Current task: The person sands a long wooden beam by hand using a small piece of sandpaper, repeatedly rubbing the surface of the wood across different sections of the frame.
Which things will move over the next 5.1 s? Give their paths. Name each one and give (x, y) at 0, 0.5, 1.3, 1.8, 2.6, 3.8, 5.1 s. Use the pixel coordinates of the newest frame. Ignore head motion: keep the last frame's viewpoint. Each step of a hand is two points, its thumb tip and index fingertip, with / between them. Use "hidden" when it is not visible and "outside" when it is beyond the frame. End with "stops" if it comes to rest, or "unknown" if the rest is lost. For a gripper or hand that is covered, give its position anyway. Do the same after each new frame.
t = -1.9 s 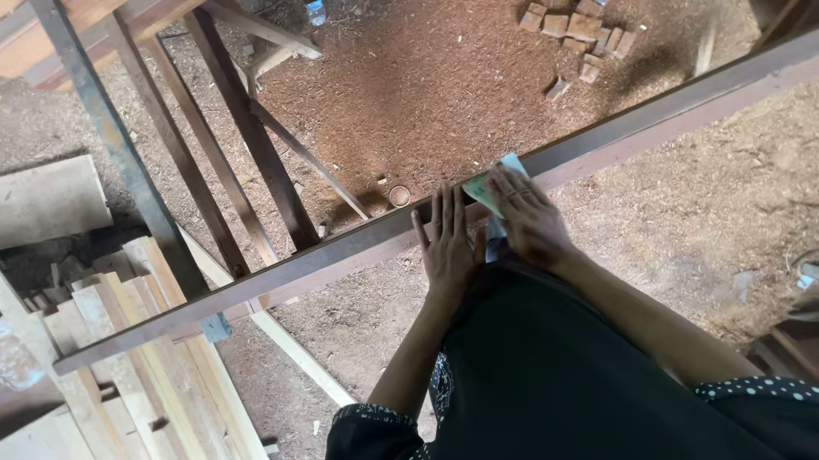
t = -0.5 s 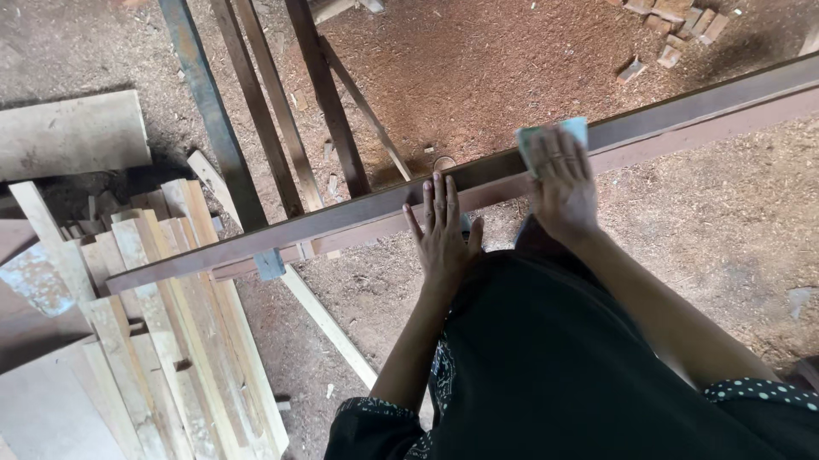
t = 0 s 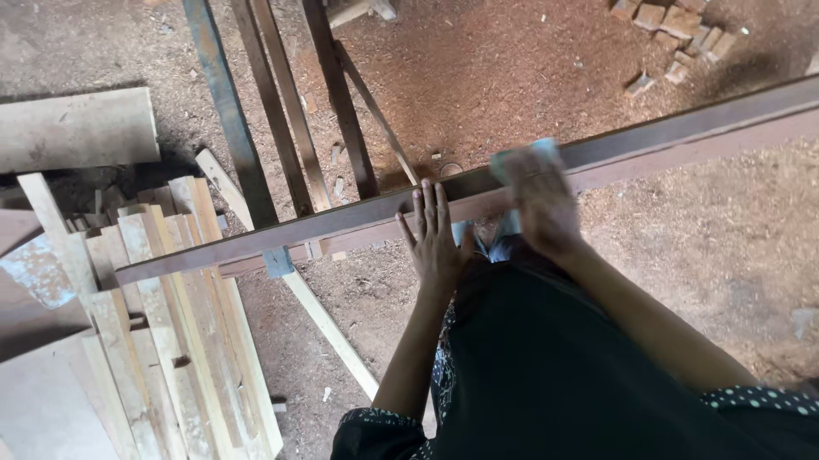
green folded sandpaper: (527, 164) (511, 171) (542, 158) (501, 179) (537, 168) (472, 189) (537, 170)
left hand: (471, 222)/(434, 184) (477, 226)/(446, 187) (472, 225)/(432, 188) (466, 228)/(430, 188) (450, 238)/(423, 194) (450, 233)/(418, 192) (457, 239)/(419, 195)
right hand: (504, 194)/(501, 159) (504, 196)/(498, 163) (519, 186)/(519, 153) (494, 199)/(486, 168) (511, 197)/(510, 162) (470, 215)/(469, 183) (531, 194)/(525, 173)

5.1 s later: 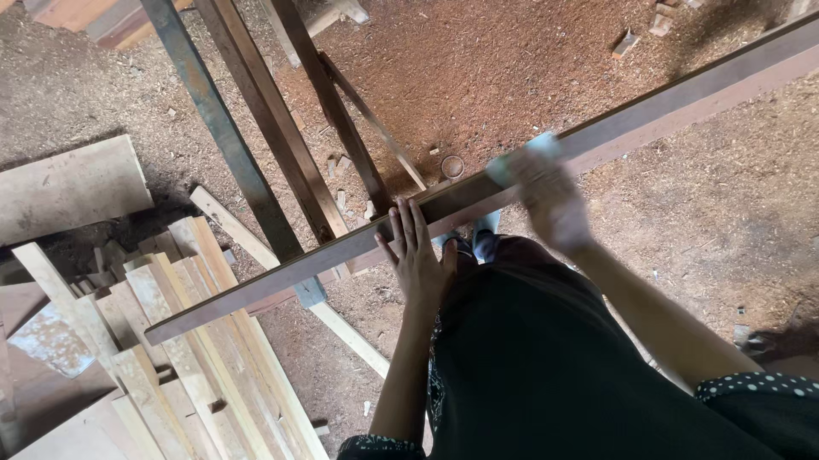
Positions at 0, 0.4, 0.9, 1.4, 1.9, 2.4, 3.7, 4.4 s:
green folded sandpaper: (525, 160) (553, 145) (498, 150) (467, 174) (456, 179) (462, 177) (498, 161) (457, 181)
left hand: (454, 241)/(409, 203) (452, 241)/(409, 203) (440, 231)/(397, 200) (436, 237)/(390, 205) (427, 239)/(390, 205) (415, 249)/(370, 218) (395, 252)/(362, 219) (397, 255)/(363, 220)
right hand: (523, 185)/(513, 166) (546, 168)/(536, 143) (482, 185)/(479, 151) (471, 203)/(465, 168) (454, 211)/(448, 180) (453, 205)/(448, 174) (486, 184)/(484, 155) (459, 207)/(448, 181)

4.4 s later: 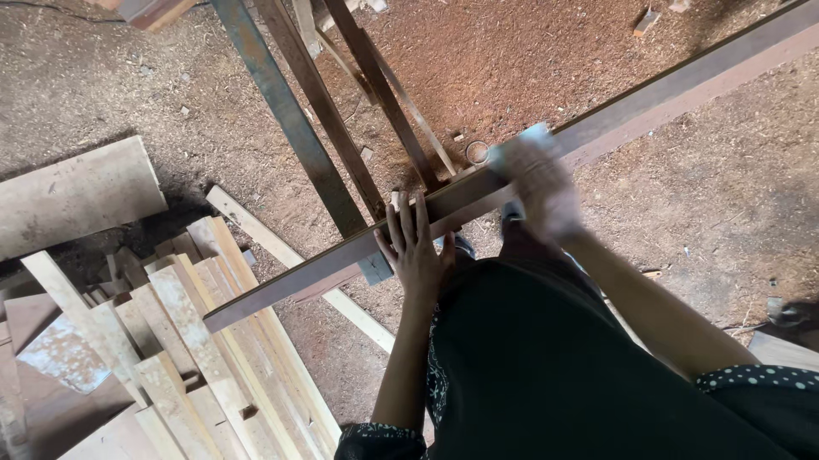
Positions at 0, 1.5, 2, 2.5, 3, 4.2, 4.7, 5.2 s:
green folded sandpaper: (521, 151) (514, 138) (451, 188) (471, 176) (482, 170) (444, 194) (380, 244) (340, 259)
left hand: (451, 233)/(419, 197) (466, 226)/(419, 200) (449, 236)/(410, 201) (429, 235)/(396, 204) (422, 240)/(395, 210) (387, 261)/(334, 243) (361, 282)/(307, 270) (339, 302)/(288, 283)
right hand: (522, 178)/(511, 151) (511, 165)/(503, 131) (457, 220)/(443, 191) (470, 211)/(455, 184) (472, 197)/(464, 175) (438, 222)/(430, 192) (390, 271)/(371, 240) (350, 285)/(319, 270)

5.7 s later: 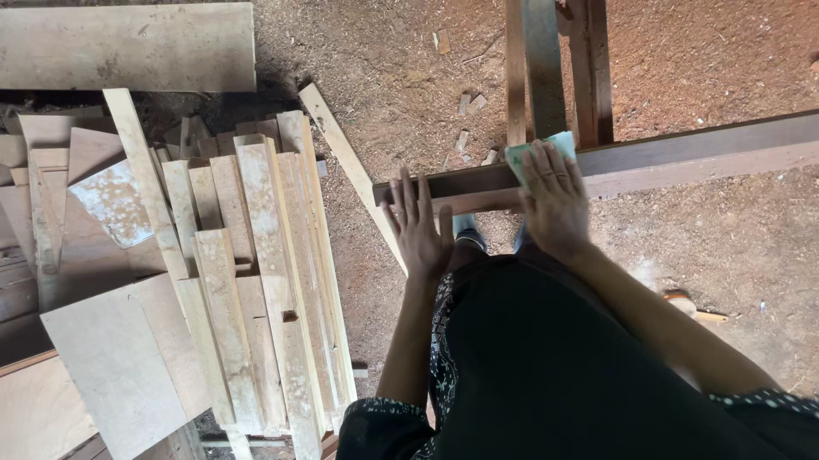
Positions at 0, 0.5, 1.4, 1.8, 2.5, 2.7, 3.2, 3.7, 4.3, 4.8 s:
green folded sandpaper: (541, 157) (510, 162) (422, 179) (499, 168) (544, 163) (516, 182) (606, 163) (573, 154) (551, 152) (626, 125)
left hand: (447, 204)/(418, 173) (433, 201)/(412, 170) (414, 205)/(391, 169) (423, 199)/(411, 167) (445, 194)/(436, 161) (447, 194)/(438, 164) (441, 189)/(424, 168) (490, 179)/(472, 142) (513, 193)/(507, 149) (503, 185)/(495, 143)
right hand: (519, 187)/(521, 151) (491, 188)/(487, 158) (417, 213)/(403, 181) (483, 196)/(491, 162) (517, 189)/(535, 152) (517, 216)/(495, 184) (577, 188)/(594, 152) (554, 191)/(563, 152) (537, 181)/(539, 147) (601, 138)/(614, 109)

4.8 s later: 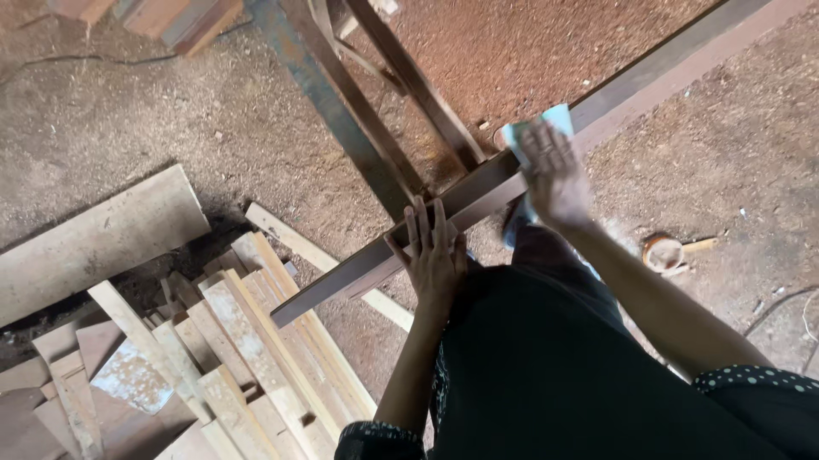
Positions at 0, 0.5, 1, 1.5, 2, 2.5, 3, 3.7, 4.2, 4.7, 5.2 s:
green folded sandpaper: (537, 133) (513, 153) (545, 137) (550, 140) (559, 143) (601, 113) (538, 156) (577, 128) (633, 102) (646, 81) (587, 125)
left hand: (461, 233)/(435, 201) (460, 220)/(423, 193) (478, 219)/(446, 184) (478, 220)/(454, 185) (481, 221)/(458, 184) (499, 217)/(473, 180) (518, 211)/(492, 176) (543, 185)/(518, 157) (533, 194)/(516, 162) (490, 208)/(456, 187) (569, 164)/(538, 134)
right hand: (522, 154)/(519, 125) (515, 185)/(502, 155) (526, 157)/(525, 135) (544, 170)/(533, 145) (554, 177)/(546, 149) (594, 143)/(589, 112) (538, 199)/(528, 164) (576, 168)/(565, 131) (615, 138)/(609, 105) (625, 113)/(617, 86) (590, 158)/(580, 116)

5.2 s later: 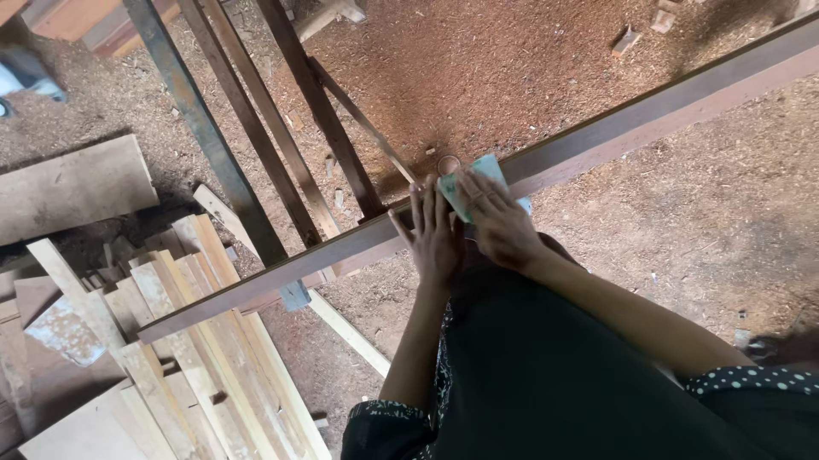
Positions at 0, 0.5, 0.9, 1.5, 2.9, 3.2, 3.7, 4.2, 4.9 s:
green folded sandpaper: (472, 184) (520, 157) (506, 159) (534, 133) (591, 110) (565, 114) (578, 99) (525, 138) (583, 100)
left hand: (464, 214)/(439, 184) (479, 213)/(458, 179) (489, 210)/(465, 176) (528, 202)/(497, 160) (520, 195)/(495, 150) (524, 198)/(499, 152) (523, 202)/(497, 155) (528, 199)/(488, 156) (539, 187)/(504, 148)
right hand: (475, 212)/(464, 175) (498, 189)/(496, 154) (501, 188)/(496, 154) (530, 171)/(522, 136) (566, 157)/(561, 123) (547, 156)/(540, 121) (556, 137)/(555, 102) (534, 167)/(518, 134) (570, 139)/(562, 102)

